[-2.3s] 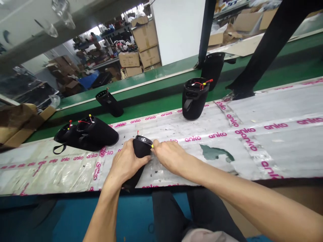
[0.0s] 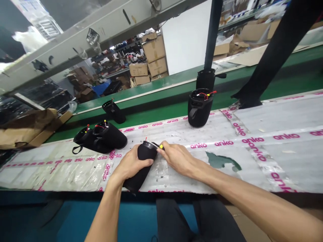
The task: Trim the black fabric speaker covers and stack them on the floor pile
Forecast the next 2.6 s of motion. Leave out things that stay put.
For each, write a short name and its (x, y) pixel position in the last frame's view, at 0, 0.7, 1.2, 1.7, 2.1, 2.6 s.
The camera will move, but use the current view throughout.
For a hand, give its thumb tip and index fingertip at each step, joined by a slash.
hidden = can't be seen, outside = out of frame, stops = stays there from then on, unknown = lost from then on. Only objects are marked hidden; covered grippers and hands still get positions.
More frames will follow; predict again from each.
black and yellow utility knife: (161, 147) (163, 146) (161, 152) (167, 155) (171, 152) (170, 155)
black fabric-covered speaker: (142, 165) (141, 160) (141, 175) (154, 173) (155, 167) (154, 163)
left hand: (152, 160)/(147, 149) (151, 159)/(140, 139) (133, 160)/(145, 156) (152, 152)/(150, 150) (161, 168)/(147, 149) (157, 170)/(151, 148)
right hand: (159, 149)/(163, 150) (161, 149)/(164, 151) (157, 157)/(162, 160) (167, 160)/(168, 161) (170, 156)/(174, 156) (170, 159)/(173, 155)

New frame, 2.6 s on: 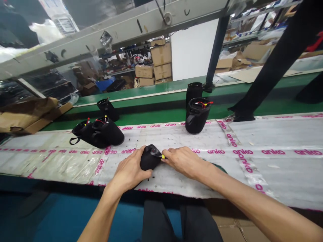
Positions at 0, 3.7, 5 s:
black and yellow utility knife: (164, 157) (169, 141) (172, 153)
black fabric-covered speaker: (148, 162) (123, 130) (123, 130)
black fabric-covered speaker: (108, 110) hidden (157, 165)
right hand: (163, 160)/(167, 157) (172, 147)/(170, 143) (175, 157)/(176, 157)

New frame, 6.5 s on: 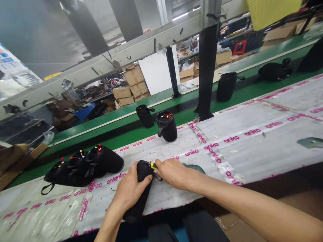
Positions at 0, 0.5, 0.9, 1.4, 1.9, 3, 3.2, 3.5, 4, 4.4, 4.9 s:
black and yellow utility knife: (153, 165) (153, 167) (157, 162) (154, 166) (154, 165) (157, 170) (157, 168) (158, 167) (165, 161) (173, 171) (170, 174)
black fabric-covered speaker: (140, 189) (138, 189) (139, 189) (139, 189) (140, 189) (143, 187) (144, 187) (145, 187) (146, 192) (155, 189) (156, 186)
left hand: (149, 176)/(140, 163) (147, 175)/(140, 163) (147, 175)/(139, 163) (148, 175)/(139, 163) (148, 176)/(140, 163) (150, 177)/(142, 165) (150, 178)/(141, 165) (151, 177)/(141, 164) (149, 179)/(139, 164) (160, 188)/(145, 166) (160, 188)/(147, 166)
right hand: (156, 171)/(158, 167) (155, 172)/(156, 169) (156, 168)/(160, 168) (156, 171)/(159, 170) (156, 171)/(159, 169) (160, 173)/(163, 172) (160, 173)/(164, 172) (160, 173)/(164, 171) (163, 163)/(167, 168) (174, 177)/(178, 176) (172, 179)/(177, 178)

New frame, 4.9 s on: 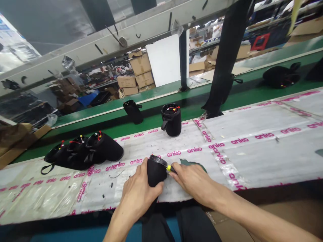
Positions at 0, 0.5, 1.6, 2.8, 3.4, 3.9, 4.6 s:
black and yellow utility knife: (170, 168) (169, 168) (188, 179) (167, 151) (152, 130) (139, 113) (175, 159)
black fabric-covered speaker: (154, 179) (154, 176) (142, 172) (123, 151) (131, 150) (124, 150) (120, 147)
black fabric-covered speaker: (133, 112) (133, 112) (133, 112) (133, 112) (119, 121) (134, 128) (143, 191)
left hand: (158, 181)/(146, 158) (158, 181)/(147, 158) (147, 175)/(138, 156) (130, 159)/(115, 158) (134, 163)/(122, 160) (130, 162)/(117, 160) (153, 194)/(144, 162)
right hand: (171, 174)/(176, 173) (173, 174)/(176, 175) (189, 184)/(186, 176) (162, 157)/(164, 154) (120, 117)/(120, 113) (138, 121)/(142, 118) (171, 169)/(170, 164)

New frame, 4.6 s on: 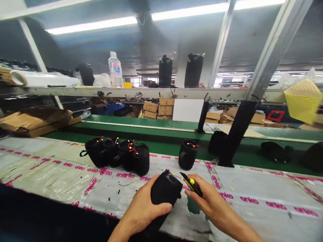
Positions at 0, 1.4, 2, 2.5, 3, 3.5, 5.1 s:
black and yellow utility knife: (192, 184) (182, 202) (187, 200) (191, 201) (198, 201) (199, 201) hidden
black fabric-covered speaker: (163, 197) (163, 202) (155, 201) (166, 208) (170, 196) (176, 199) (113, 164)
left hand: (169, 206)/(164, 176) (167, 205)/(164, 179) (167, 196)/(161, 177) (172, 216)/(164, 185) (168, 210)/(168, 180) (175, 209)/(173, 183) (126, 168)/(103, 166)
right hand: (188, 190)/(186, 186) (184, 207)/(184, 208) (186, 198)/(182, 196) (188, 203)/(187, 201) (195, 201)/(193, 208) (194, 201)/(193, 206) unknown

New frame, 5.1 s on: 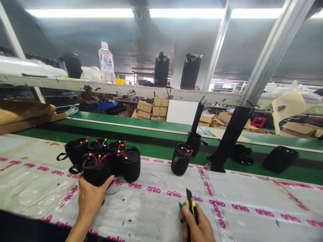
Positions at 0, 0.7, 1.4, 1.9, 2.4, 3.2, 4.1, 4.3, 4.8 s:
black and yellow utility knife: hidden (182, 162) (182, 196) (173, 212) (173, 213) (176, 206) (168, 207) (167, 207) (164, 207)
black fabric-covered speaker: (181, 159) (176, 168) (151, 212) (149, 213) (149, 212) (146, 205) (146, 210) (148, 208) (151, 207)
left hand: (112, 175)/(85, 172) (140, 213)/(137, 195) (151, 234)/(149, 203) (150, 227)/(149, 201) (150, 225)/(148, 199) (151, 211)/(144, 184) (158, 212)/(150, 186) (157, 209)/(153, 180) (155, 210)/(152, 181)

